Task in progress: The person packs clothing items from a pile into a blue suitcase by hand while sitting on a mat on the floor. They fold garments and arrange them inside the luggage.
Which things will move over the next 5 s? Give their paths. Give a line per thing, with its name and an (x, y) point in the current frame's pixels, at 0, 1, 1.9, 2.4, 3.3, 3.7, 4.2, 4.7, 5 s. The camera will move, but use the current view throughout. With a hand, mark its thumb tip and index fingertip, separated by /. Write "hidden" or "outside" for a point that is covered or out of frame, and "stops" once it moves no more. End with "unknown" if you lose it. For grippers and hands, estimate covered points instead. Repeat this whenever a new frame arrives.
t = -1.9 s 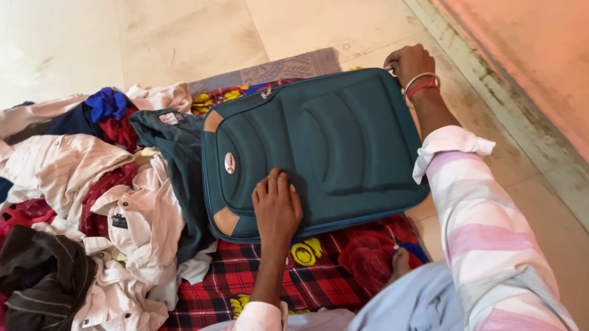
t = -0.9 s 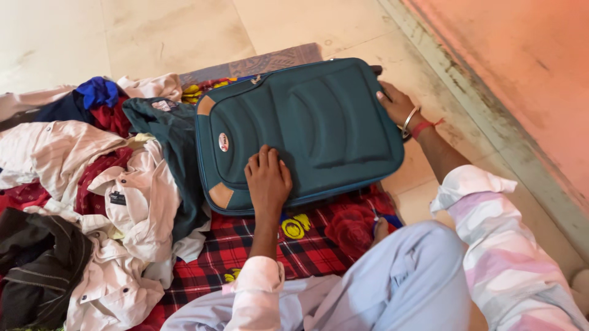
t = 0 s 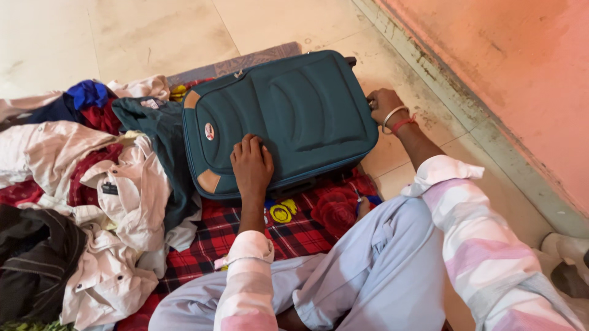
left hand: (263, 147)/(259, 140) (264, 149)/(258, 140) (298, 200)/(295, 185) (299, 187)/(296, 192) (261, 193)/(256, 203) (246, 192)/(242, 203) (224, 195)/(220, 207) (208, 200)/(203, 213) (202, 200)/(196, 210)
right hand: (377, 108)/(368, 100) (379, 153)/(380, 152) (301, 180)/(303, 188) (304, 172)/(297, 186) (314, 166)/(309, 172) (313, 169)/(311, 172) (275, 192)/(275, 180) (269, 181)/(278, 173) (272, 192)/(272, 172)

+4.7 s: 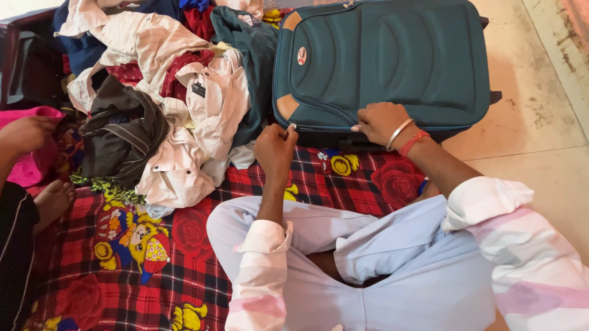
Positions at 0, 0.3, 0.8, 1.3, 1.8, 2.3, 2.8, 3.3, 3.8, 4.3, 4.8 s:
left hand: (292, 128)/(284, 138) (287, 125)/(279, 134) (279, 120)/(270, 127) (277, 104)/(273, 104) (274, 102)/(271, 103) (277, 108)/(276, 105) (276, 113)/(275, 115) (269, 74)/(268, 77) (266, 55)/(267, 56) (269, 34)/(270, 35) (282, 21)/(282, 19)
right hand: (354, 128)/(364, 123) (353, 139)/(360, 119) (372, 141)/(376, 129) (377, 136)/(372, 128) (374, 126)/(371, 116) (372, 126)/(370, 123) (373, 125)/(372, 122) (369, 122)/(368, 120) (367, 118)/(364, 115) stops

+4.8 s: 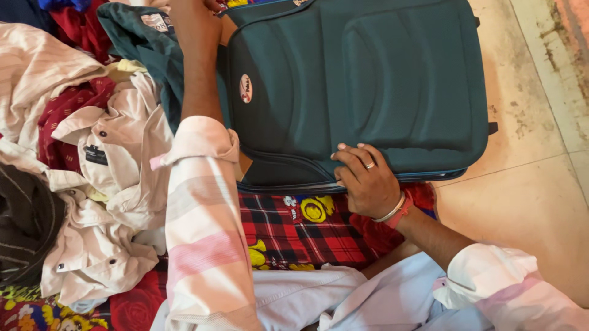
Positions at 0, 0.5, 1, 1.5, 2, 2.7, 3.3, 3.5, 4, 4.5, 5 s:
teal blue suitcase: (352, 94) (352, 94) (352, 94) (352, 94) (352, 94) (352, 94) (352, 94) (352, 94) (358, 106) (366, 116) (341, 97)
left hand: (211, 6)/(210, 4) outside outside (196, 3)/(181, 7) (189, 18)/(175, 9) (272, 3)/outside (332, 172)/(332, 141) (307, 189)/(299, 152) (255, 195)/(259, 161) (262, 199)/(209, 141) (193, 85)/(177, 83)
right hand: (341, 176)/(341, 174) (339, 180)/(337, 174) (339, 182)/(336, 175) (338, 181)/(335, 176) (344, 186)/(337, 184) (339, 183)/(337, 180) (349, 186)/(352, 184) (381, 189)/(379, 165) (454, 190)/(461, 139) (562, 101)/outside outside

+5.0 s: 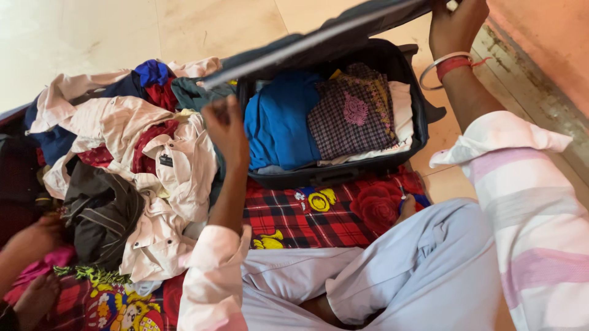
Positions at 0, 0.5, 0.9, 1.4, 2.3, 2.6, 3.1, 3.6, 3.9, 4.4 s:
teal blue suitcase: (329, 112) (329, 105) (333, 115) (333, 117) (330, 113) (326, 113) (331, 121) (334, 123) (333, 125) (332, 133)
left hand: (232, 98)/(225, 102) (250, 66)/(227, 21) (264, 70)/(247, 38) (251, 66)/(247, 57) (239, 134)/(234, 120) (241, 160)/(235, 144) (246, 168)/(240, 153) (249, 167)/(241, 155) stops
right hand: outside (401, 1)/outside (378, 33)/(390, 6) (381, 42)/(386, 36) (405, 77)/(411, 59) (409, 108)/(423, 88) (421, 125)/(439, 102) (426, 124)/(445, 101) (424, 125)/(439, 106) (406, 122)/(438, 109)

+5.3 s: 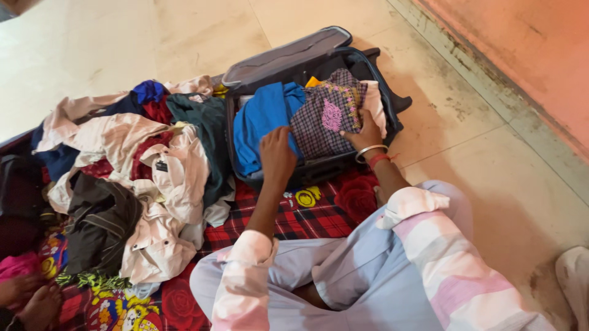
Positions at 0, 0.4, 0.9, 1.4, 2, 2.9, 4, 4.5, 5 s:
checked garment with pink embroidery: (328, 115) (328, 113) (332, 116) (331, 118) (327, 115) (325, 125) (329, 128) (371, 97) (343, 126)
left hand: (285, 146)/(290, 130) (354, 104)/(335, 97) (329, 127)/(325, 122) (332, 131)/(315, 118) (318, 133)/(309, 121) (281, 146)/(276, 145) (280, 171)/(270, 157) (276, 171)/(265, 157) (250, 173)/(239, 162)
right hand: (341, 133)/(356, 112) (344, 135)/(354, 114) (347, 116)/(371, 99) (345, 125)/(346, 119) (349, 118)/(347, 104) (372, 111)/(376, 106) (332, 145)/(338, 140) (437, 81)/(424, 78) (415, 90)/(410, 78)

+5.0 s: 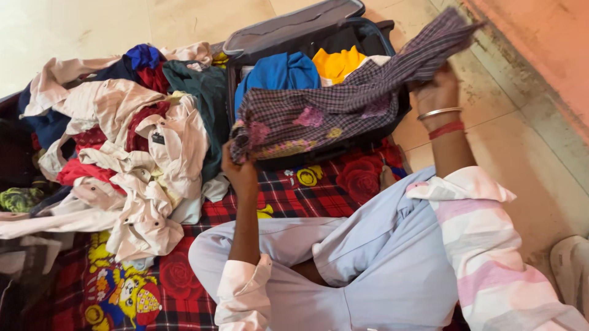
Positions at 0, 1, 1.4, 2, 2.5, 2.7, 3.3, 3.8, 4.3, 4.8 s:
checked garment with pink embroidery: (350, 106) (339, 117) (351, 118) (353, 181) (343, 195) (337, 192) (347, 198) (345, 203) (345, 205) (353, 198)
green leaf-print garment: (22, 199) (22, 199) (22, 199) (22, 199) (22, 199) (22, 199) (22, 199) (188, 202) (43, 133) (128, 158)
left hand: (253, 152)/(242, 140) (244, 132)/(236, 123) (228, 176)/(213, 165) (214, 225)/(213, 222) (260, 197)/(238, 181) (248, 194)/(236, 188) (358, 300)/(362, 286) (228, 205)/(223, 181) (27, 128)/outside (270, 221)/(267, 195)
right hand: (429, 68)/(425, 55) (407, 100)/(419, 91) (469, 103)/(451, 86) (459, 158)/(472, 146) (446, 156)/(448, 144) (404, 172)/(400, 154) (353, 215)/(335, 210) (353, 208)/(340, 197) stops

